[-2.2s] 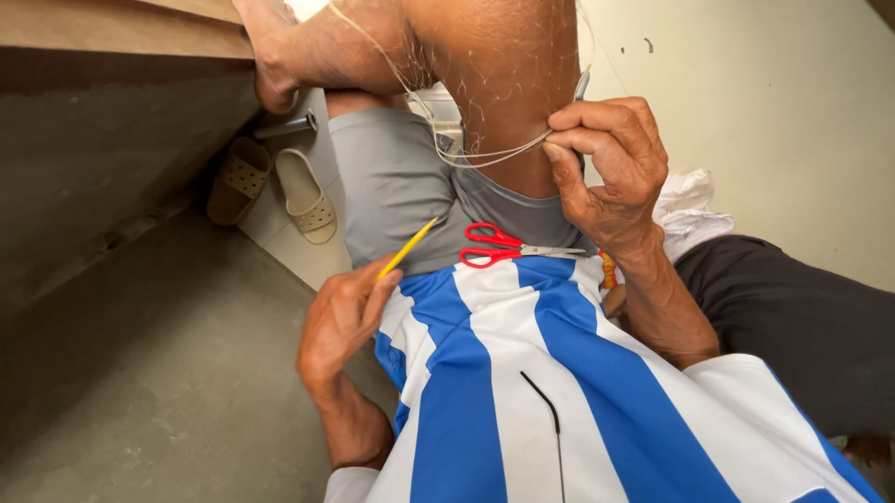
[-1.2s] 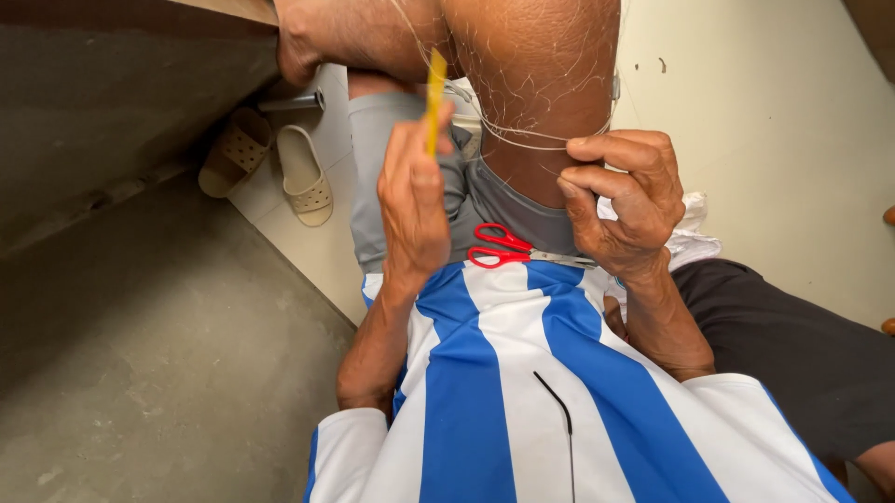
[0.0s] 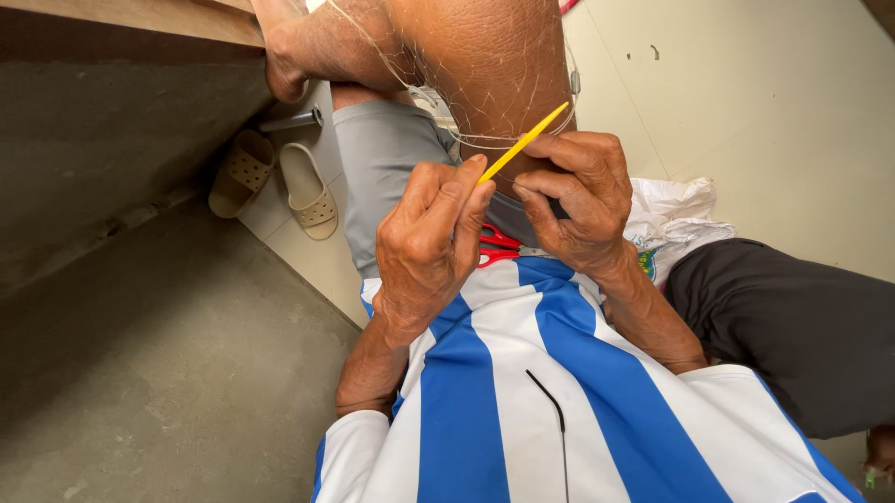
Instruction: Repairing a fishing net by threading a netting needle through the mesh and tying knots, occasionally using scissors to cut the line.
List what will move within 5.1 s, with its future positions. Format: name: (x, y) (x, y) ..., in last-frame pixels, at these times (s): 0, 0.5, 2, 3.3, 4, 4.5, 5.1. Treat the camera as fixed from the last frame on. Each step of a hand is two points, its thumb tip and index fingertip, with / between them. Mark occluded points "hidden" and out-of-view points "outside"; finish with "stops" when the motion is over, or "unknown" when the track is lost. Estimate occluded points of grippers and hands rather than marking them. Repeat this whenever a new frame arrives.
yellow netting needle: (489, 172) (503, 156) (605, 314) (510, 238) (585, 228) (432, 363) (485, 210)
clear fishing net with weighted cord: (482, 84) (482, 68) (467, 72) (497, 55) stops
left hand: (490, 184)/(491, 152) (505, 159)/(510, 146) (602, 321)/(612, 312) (510, 247)/(516, 240) (593, 241)/(606, 197) (413, 366)/(452, 353) (480, 217)/(488, 204)
right hand: (515, 180)/(516, 180) (560, 192)/(561, 189) (620, 215)/(621, 224) (578, 231)/(578, 231) (589, 198)/(583, 205) (582, 197)/(573, 201) (623, 219)/(615, 224)

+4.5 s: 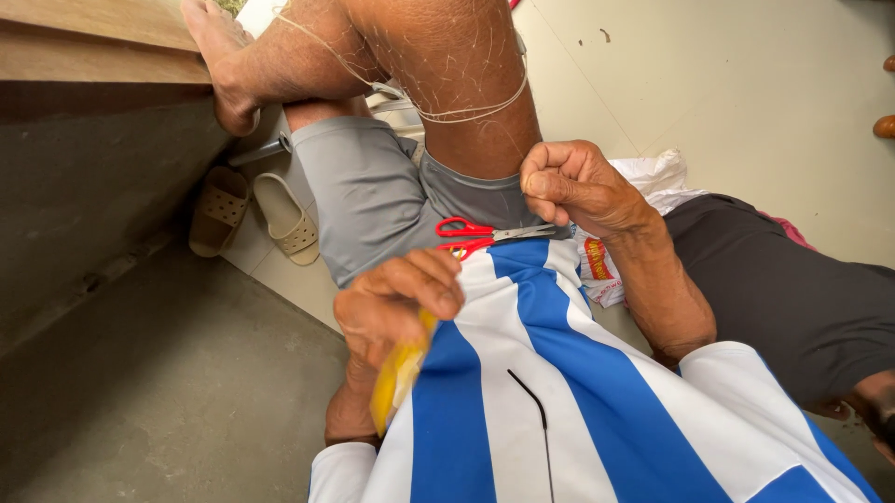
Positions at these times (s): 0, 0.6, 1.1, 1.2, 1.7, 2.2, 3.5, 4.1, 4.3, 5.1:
yellow netting needle: (403, 361) (447, 210) (479, 202) (477, 204) (457, 311) (371, 248) (752, 344) (743, 349) (748, 334) (764, 338)
clear fishing net with weighted cord: (436, 61) (428, 59) (436, 53) (438, 50) (439, 60) (438, 63) (417, 68) stops
left hand: (382, 365)/(423, 348) (443, 217)/(450, 204) (483, 209)/(485, 185) (482, 209)/(473, 154) (474, 333)/(483, 324) (390, 260)/(391, 212) (769, 377)/(770, 377) (766, 386)/(776, 383) (754, 356)/(765, 357) (776, 359)/(781, 361)
right hand: (537, 182)/(529, 188) (576, 196)/(571, 203) (585, 177)/(580, 183) (570, 177)/(566, 182) (514, 171)/(507, 181) (512, 151)/(507, 156) (516, 134)/(517, 146) (505, 137)/(509, 149) (518, 113)/(506, 127) (508, 117)/(505, 131)

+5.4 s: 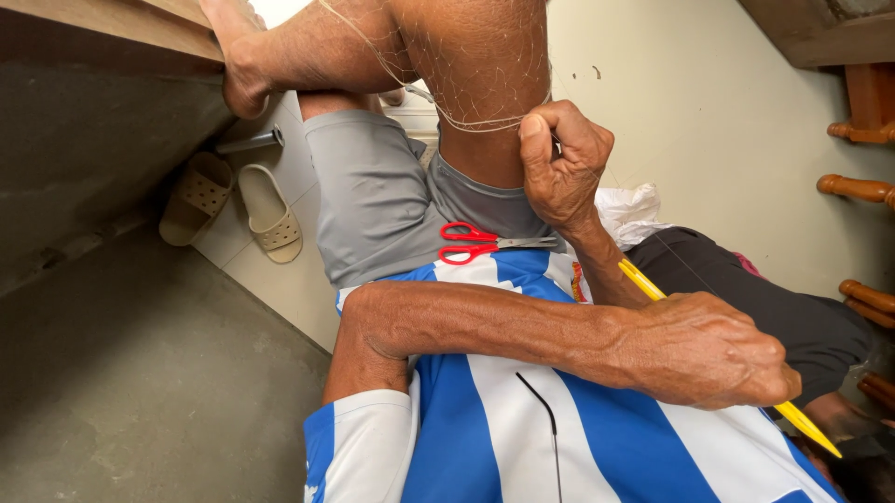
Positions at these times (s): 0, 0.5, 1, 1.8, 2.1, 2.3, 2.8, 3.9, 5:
yellow netting needle: (729, 358) (759, 349) (504, 91) (483, 158) (519, 151) (517, 149) (517, 226) (402, 74) (417, 389)
clear fishing net with weighted cord: (468, 67) (462, 70) (486, 71) (485, 74) (475, 76) (481, 74) (480, 66) (492, 60) (492, 60)
left hand: (752, 385)/(751, 382) (774, 372)/(814, 373) (575, 115)/(556, 18) (518, 143)/(518, 123) (562, 151)/(572, 114) (562, 136)/(566, 123) (543, 239)/(518, 215) (408, 73)/(397, 71) (517, 424)/(513, 394)
right hand: (529, 123)/(527, 141) (554, 190)/(624, 111) (632, 141)/(609, 157) (620, 101)/(586, 71) (584, 117)/(542, 98) (575, 119)/(542, 105) (556, 133)/(531, 122) (507, 329)/(481, 327) (520, 170)/(537, 112)

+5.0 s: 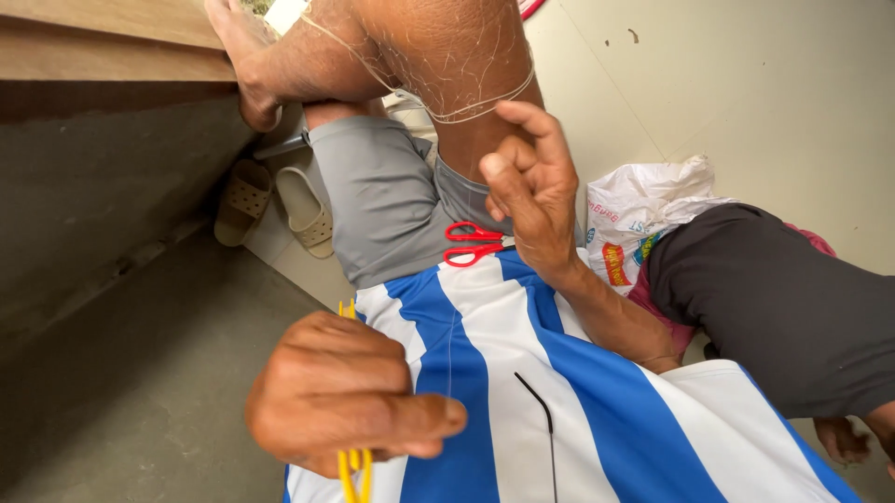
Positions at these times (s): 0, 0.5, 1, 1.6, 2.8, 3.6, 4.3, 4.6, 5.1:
yellow netting needle: (352, 412) (438, 442) (371, 230) (426, 131) (421, 203) (367, 195) (431, 252) (442, 273) (466, 244)
clear fishing net with weighted cord: (447, 64) (447, 64) (435, 72) (432, 63) (441, 65) (460, 89) (464, 103) (468, 103) (478, 102)
left hand: (454, 445)/(455, 413) (448, 484)/(459, 473) (423, 223)/(427, 213) (474, 131)/(491, 104) (479, 151)/(481, 129) (416, 151)/(416, 134) (472, 221)/(470, 202) (481, 237)/(490, 223) (503, 211)/(513, 191)
right hand: (492, 168)/(504, 105) (539, 149)/(474, 148) (546, 143)/(527, 148) (554, 156)/(541, 153) (531, 162)/(525, 166) (538, 151)/(520, 143) (571, 130)/(552, 119) (573, 130)/(554, 120) (564, 142)/(548, 130)

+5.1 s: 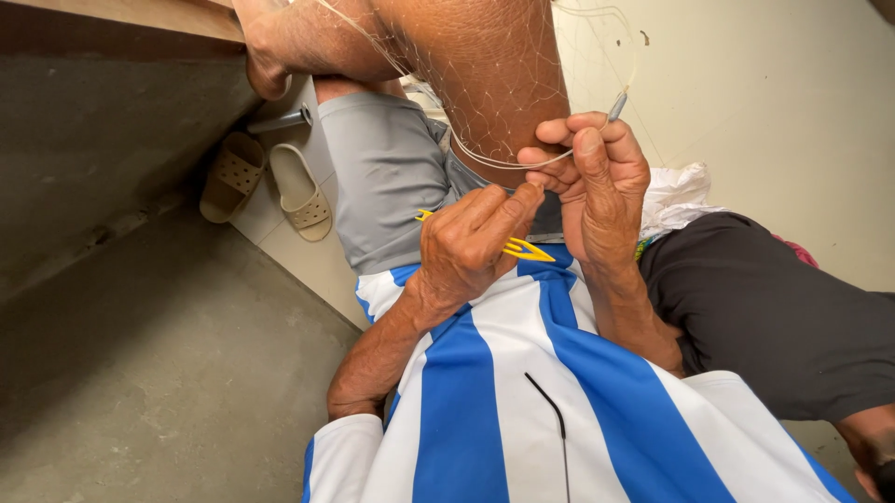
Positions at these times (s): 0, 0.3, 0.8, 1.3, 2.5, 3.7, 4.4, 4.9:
yellow netting needle: (485, 238) (497, 243) (465, 108) (471, 103) (489, 107) (391, 366) (334, 124) (380, 102)
clear fishing net with weighted cord: (510, 91) (513, 84) (520, 35) (523, 44) (501, 24) (494, 81) (505, 67) (501, 59)
left hand: (527, 207)/(540, 187) (542, 212)/(556, 193) (510, 130)/(530, 106) (521, 112)/(551, 83) (544, 121)/(545, 109) (409, 410)/(477, 400) (451, 85)/(487, 74) (452, 65)/(466, 53)
right hand: (593, 140)/(576, 126) (590, 143)/(575, 129) (577, 148)/(571, 124) (551, 163)/(576, 99) (541, 156)/(537, 133) (522, 153)/(508, 145) (532, 150)/(516, 135) (526, 150)/(511, 135)

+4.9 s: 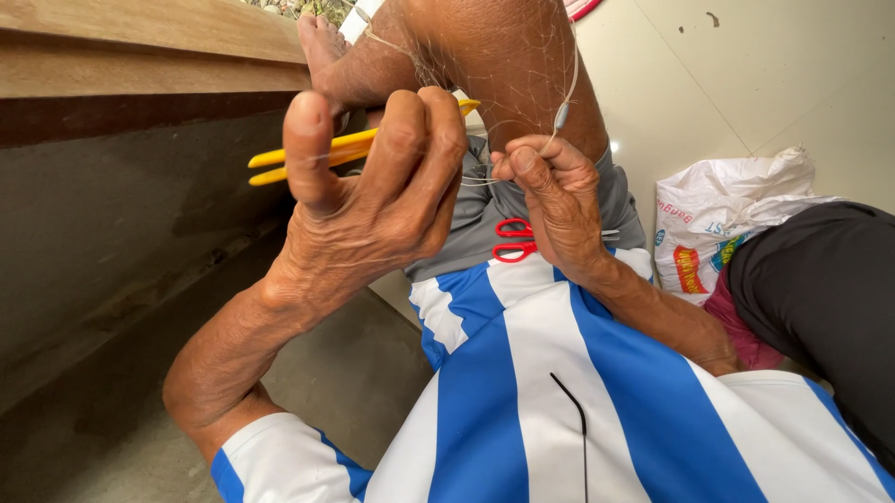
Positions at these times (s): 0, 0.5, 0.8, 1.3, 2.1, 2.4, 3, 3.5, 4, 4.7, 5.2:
yellow netting needle: (364, 141) (411, 107) (461, 147) (526, 254) (496, 313) (617, 344) (738, 344) (772, 319) (410, 127) (432, 120) (495, 155)
clear fishing net with weighted cord: (492, 84) (496, 80) (497, 81) (513, 86) (515, 97) (508, 97) (515, 93) (528, 94) (523, 84) (516, 84) (511, 81)
left hand: (422, 102)/(435, 90) (461, 166)/(485, 143) (508, 168)/(540, 169) (528, 301)/(530, 307) (520, 296)/(544, 276) (640, 363)/(700, 371) (741, 363)/(750, 357) (767, 341)/(757, 343) (517, 102)/(502, 45) (523, 126)/(514, 127) (552, 172)/(583, 162)
right hand: (525, 165)/(512, 151) (545, 165)/(523, 162) (543, 176)/(524, 180) (562, 161)/(550, 162) (558, 165)/(543, 157) (563, 165)/(547, 156) (548, 189)/(550, 161) (566, 183)/(564, 172) (556, 167)/(554, 172) (559, 163)/(544, 164) (561, 164)/(547, 162)

